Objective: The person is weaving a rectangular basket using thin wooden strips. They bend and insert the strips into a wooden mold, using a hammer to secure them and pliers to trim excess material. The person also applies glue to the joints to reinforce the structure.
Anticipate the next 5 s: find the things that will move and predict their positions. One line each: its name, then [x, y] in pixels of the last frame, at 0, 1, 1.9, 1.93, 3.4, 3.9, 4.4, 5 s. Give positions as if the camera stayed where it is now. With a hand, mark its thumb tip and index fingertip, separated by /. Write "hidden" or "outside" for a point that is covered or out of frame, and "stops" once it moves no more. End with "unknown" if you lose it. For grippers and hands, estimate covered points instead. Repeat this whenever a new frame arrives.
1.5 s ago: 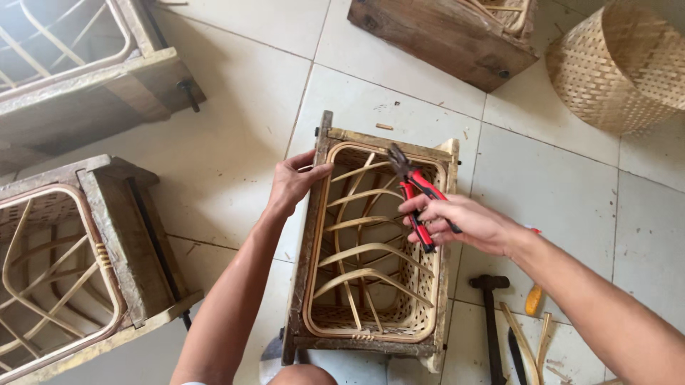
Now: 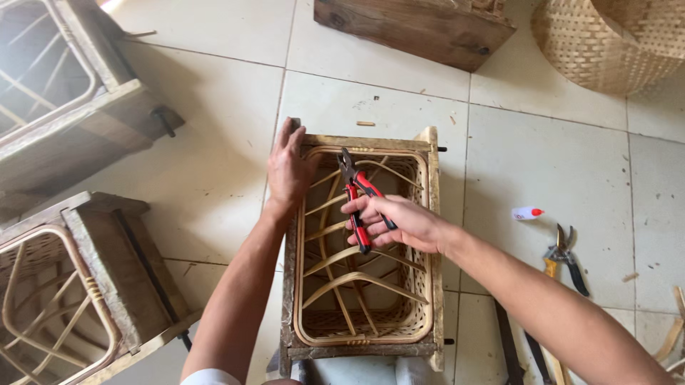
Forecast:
red and black pliers: [358, 195] [466, 314] [468, 323] stops
dark ball-peen hammer: [505, 334] [505, 334] [516, 340] [516, 343] [402, 370] outside outside [507, 369]
left hand: [320, 156]/[302, 128] [298, 317]/[288, 291] [295, 334]/[283, 305] [295, 334]/[283, 305] [311, 353]/[283, 313] [336, 356]/[345, 325] [338, 354]/[337, 326] [339, 353]/[336, 327]
right hand: [365, 203]/[347, 209] [449, 317]/[458, 323] [486, 297]/[494, 295] [488, 302]/[494, 300] [393, 317]/[383, 290] [472, 364]/[464, 359] [456, 372]/[447, 348] [494, 350]/[487, 341]

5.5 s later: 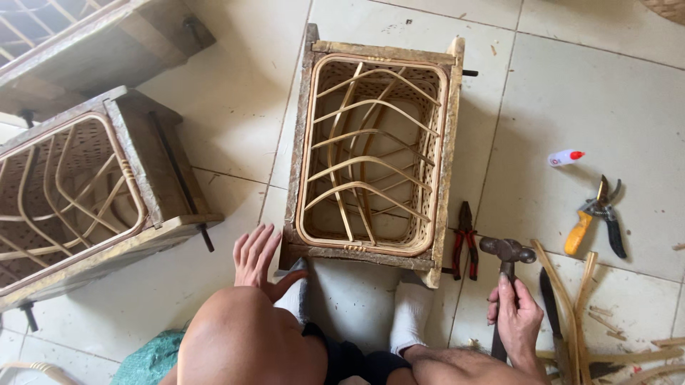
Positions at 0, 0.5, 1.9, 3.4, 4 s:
dark ball-peen hammer: [505, 287] [492, 294] stops
small glue bottle with red tip: [564, 157] [564, 157] [551, 100] [365, 60] [371, 61]
left hand: [304, 272]/[280, 231] [321, 273]/[322, 236] [332, 273]/[326, 240] [324, 89]/[309, 86] [323, 91]/[303, 86]
right hand: [502, 280]/[494, 283] [479, 286]/[494, 278] [530, 114]/[553, 96] [376, 80]/[378, 63] [380, 81]/[382, 64]

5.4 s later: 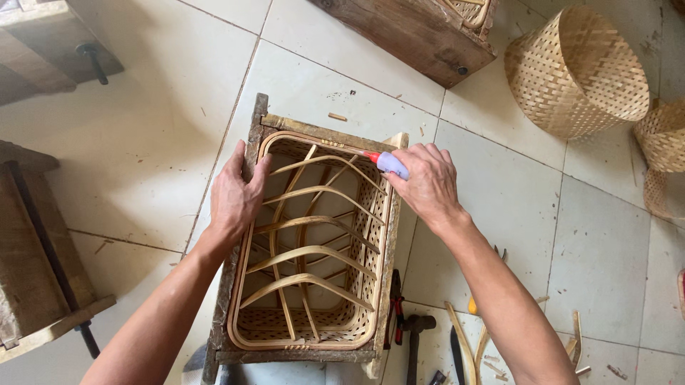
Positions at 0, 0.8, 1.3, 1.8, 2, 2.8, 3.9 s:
small glue bottle with red tip: [390, 164] [411, 171] [418, 203] [401, 221] [401, 221] [397, 252] [390, 305]
left hand: [268, 159]/[236, 140] [269, 161]/[218, 134] [268, 160]/[218, 134] [267, 162]/[223, 132] [267, 162]/[224, 131] [268, 163]/[224, 132] [250, 167]/[227, 150]
right hand: [387, 177]/[393, 156] [409, 183]/[415, 164] [411, 215]/[417, 209] [409, 219]/[395, 221] [409, 218]/[396, 217] [404, 252]/[390, 252] [396, 302]/[382, 309]

